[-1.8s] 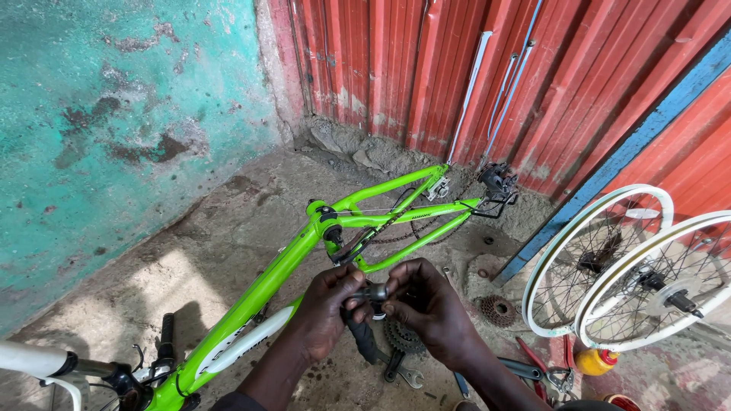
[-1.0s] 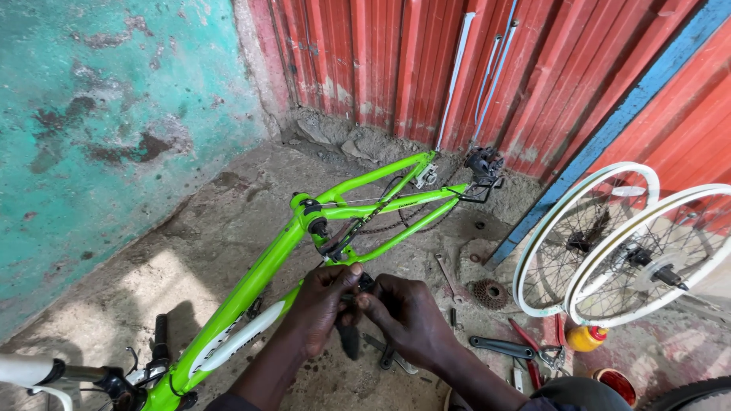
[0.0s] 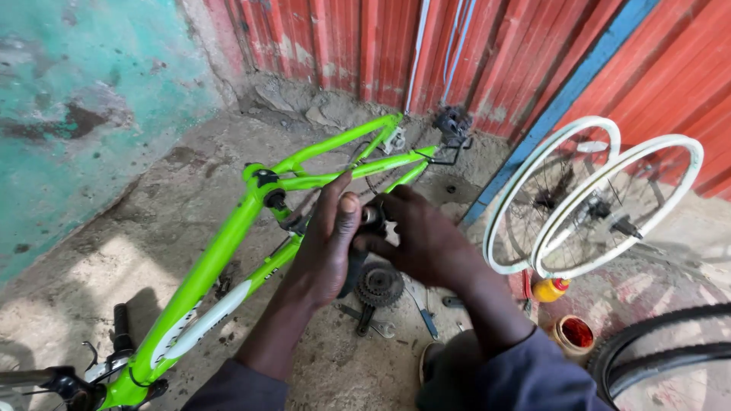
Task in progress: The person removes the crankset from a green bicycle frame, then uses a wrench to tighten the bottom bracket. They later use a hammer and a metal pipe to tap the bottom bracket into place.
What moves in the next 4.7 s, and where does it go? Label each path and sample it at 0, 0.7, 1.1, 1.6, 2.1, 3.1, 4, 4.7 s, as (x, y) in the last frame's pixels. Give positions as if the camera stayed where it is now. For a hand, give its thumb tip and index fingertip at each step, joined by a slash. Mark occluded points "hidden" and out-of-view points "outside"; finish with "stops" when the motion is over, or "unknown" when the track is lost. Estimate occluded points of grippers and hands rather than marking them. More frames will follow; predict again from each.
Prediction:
black-handled crank puller tool: (363, 237) (470, 345) (539, 346) (539, 346) (539, 346) hidden hidden hidden
left hand: (352, 195)/(352, 175) (458, 321)/(449, 318) (475, 333)/(470, 333) (444, 352)/(442, 356) (399, 316)/(400, 319) (230, 236)/(230, 231) (250, 237)/(228, 218) (247, 247)/(234, 220)
right hand: (363, 240)/(372, 210) (495, 349)/(485, 356) (533, 381)/(528, 391) (499, 380)/(511, 383) (477, 397)/(480, 387) (320, 192)/(329, 184) (255, 194)/(279, 198) (276, 197)/(297, 194)

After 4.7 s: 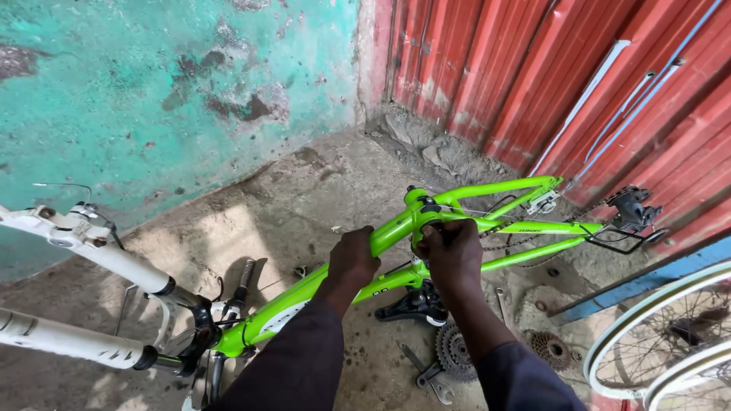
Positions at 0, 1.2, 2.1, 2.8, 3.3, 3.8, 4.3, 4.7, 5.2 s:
left hand: (375, 260)/(370, 232) (398, 245)/(392, 219) (400, 239)/(391, 218) (393, 251)/(388, 228) (394, 251)/(388, 229) (389, 250)/(379, 232) stops
right hand: (429, 229)/(446, 233) (433, 239)/(447, 248) (426, 220)/(441, 232) (419, 228)/(429, 243) (435, 231)/(421, 251) (438, 233)/(427, 252) (434, 233)/(426, 252) (430, 231)/(430, 246) (437, 219)/(431, 235)

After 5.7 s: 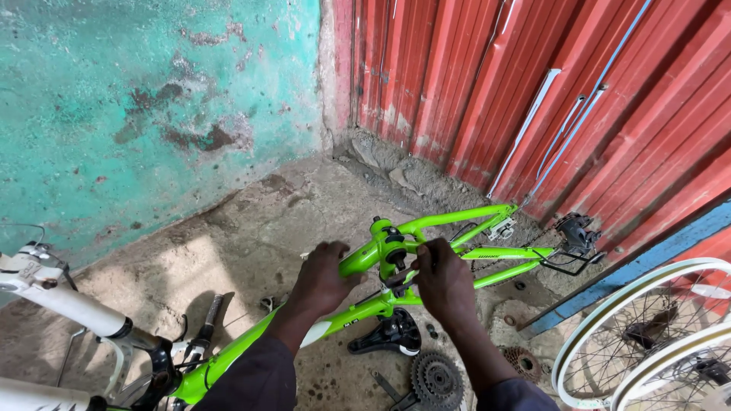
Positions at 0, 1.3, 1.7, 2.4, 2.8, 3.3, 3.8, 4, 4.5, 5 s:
left hand: (360, 275)/(348, 253) (385, 254)/(381, 233) (385, 255)/(382, 242) (383, 259)/(382, 241) (382, 264)/(383, 241) (382, 264)/(379, 243) (380, 263)/(376, 244) (380, 264)/(376, 245) (368, 262)/(366, 243) (355, 253)/(352, 226)
right hand: (421, 246)/(420, 260) (390, 270)/(405, 271) (393, 264)/(406, 269) (400, 259)/(403, 265) (451, 244)/(446, 250) (399, 260)/(411, 271) (399, 261)/(406, 270) (402, 257)/(405, 267) (466, 248)/(455, 258) (394, 259)/(411, 258)

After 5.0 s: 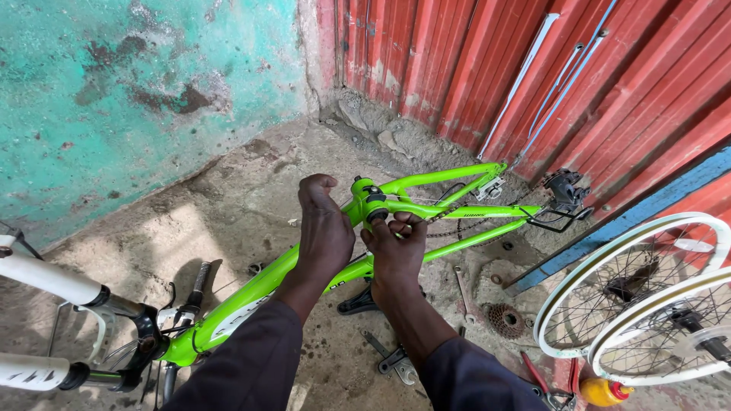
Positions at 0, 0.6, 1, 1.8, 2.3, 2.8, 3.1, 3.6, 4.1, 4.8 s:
crankset with chainrings and crank arm: (421, 343) (421, 343) (421, 343) (421, 343) (421, 343) (421, 343) (421, 343) (421, 343) (421, 343) (452, 354)
left hand: (338, 215)/(333, 185) (335, 215)/(338, 197) (344, 211)/(355, 193) (351, 213)/(350, 192) (360, 218)/(357, 210) (415, 311)/(428, 293) (410, 389)/(410, 374) outside (423, 402)/(423, 390) (373, 371)/(374, 365)
right hand: (378, 220)/(397, 218) (387, 221)/(397, 223) (382, 214)/(387, 223) (447, 206)/(433, 215) (384, 218)/(384, 229) (469, 293)/(450, 301) (519, 355)/(510, 341) (466, 399)/(470, 386) (436, 392)/(429, 398) (471, 371)/(462, 368)

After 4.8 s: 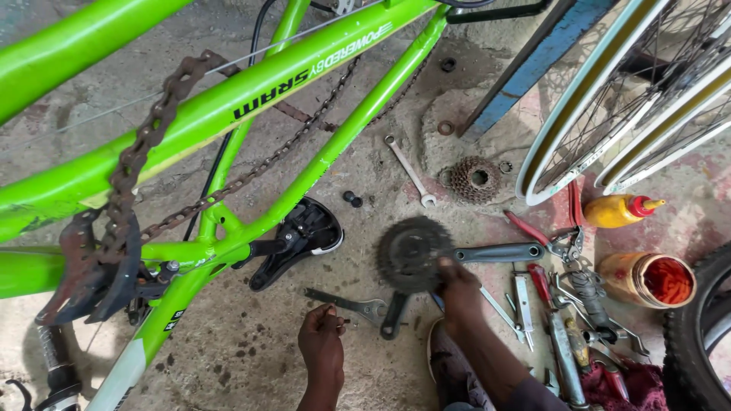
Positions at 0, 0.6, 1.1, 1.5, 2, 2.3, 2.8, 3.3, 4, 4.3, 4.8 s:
crankset with chainrings and crank arm: (415, 257) (482, 268) (435, 278) (424, 272) (420, 264) (447, 247) (437, 241) (440, 235) stops
socket wrench with metal pipe handle: (568, 363) (568, 363) (568, 363) (568, 363) (568, 363) (568, 363) (568, 363) (532, 278) (516, 282) (487, 264) (458, 263)
left hand: (333, 316)/(332, 306) (339, 267)/(338, 259) (347, 314)/(344, 307) (394, 266)/(376, 262) (390, 312)/(394, 303) (456, 296)/(437, 281) (427, 319)/(433, 318) (448, 291)/(459, 283) (442, 255)/(441, 233) (419, 241)/(421, 227) (441, 270)/(403, 229)
right hand: (445, 262)/(435, 259) (516, 289)/(503, 281) (464, 296)/(448, 293) (453, 294)/(442, 284) (534, 347)/(543, 338) outside (550, 392)/(583, 389) (487, 300)/(478, 274) (494, 285)/(491, 260) (582, 278)/(515, 248) (466, 301)/(468, 269)

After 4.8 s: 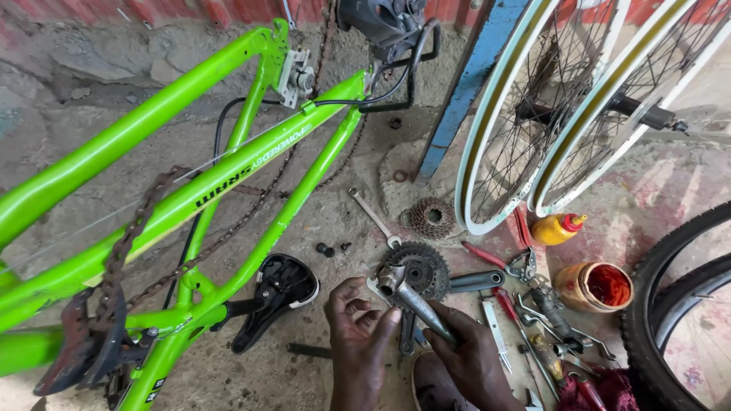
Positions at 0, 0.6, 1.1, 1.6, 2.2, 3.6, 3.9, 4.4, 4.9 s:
socket wrench with metal pipe handle: (418, 306) (422, 320) (544, 351) (452, 355) hidden outside outside outside hidden
left hand: (398, 316)/(361, 283) (398, 309)/(378, 285) (452, 369)/(447, 357) (416, 340)/(416, 319) (398, 362)/(405, 358) (336, 401)/(343, 399) outside outside outside
right hand: (431, 341)/(429, 309) (436, 352)/(436, 322) (542, 372)/(554, 356) (460, 387)/(468, 352) (508, 339)/(525, 323) (554, 329)/(546, 327) (482, 315)/(478, 310) outside outside

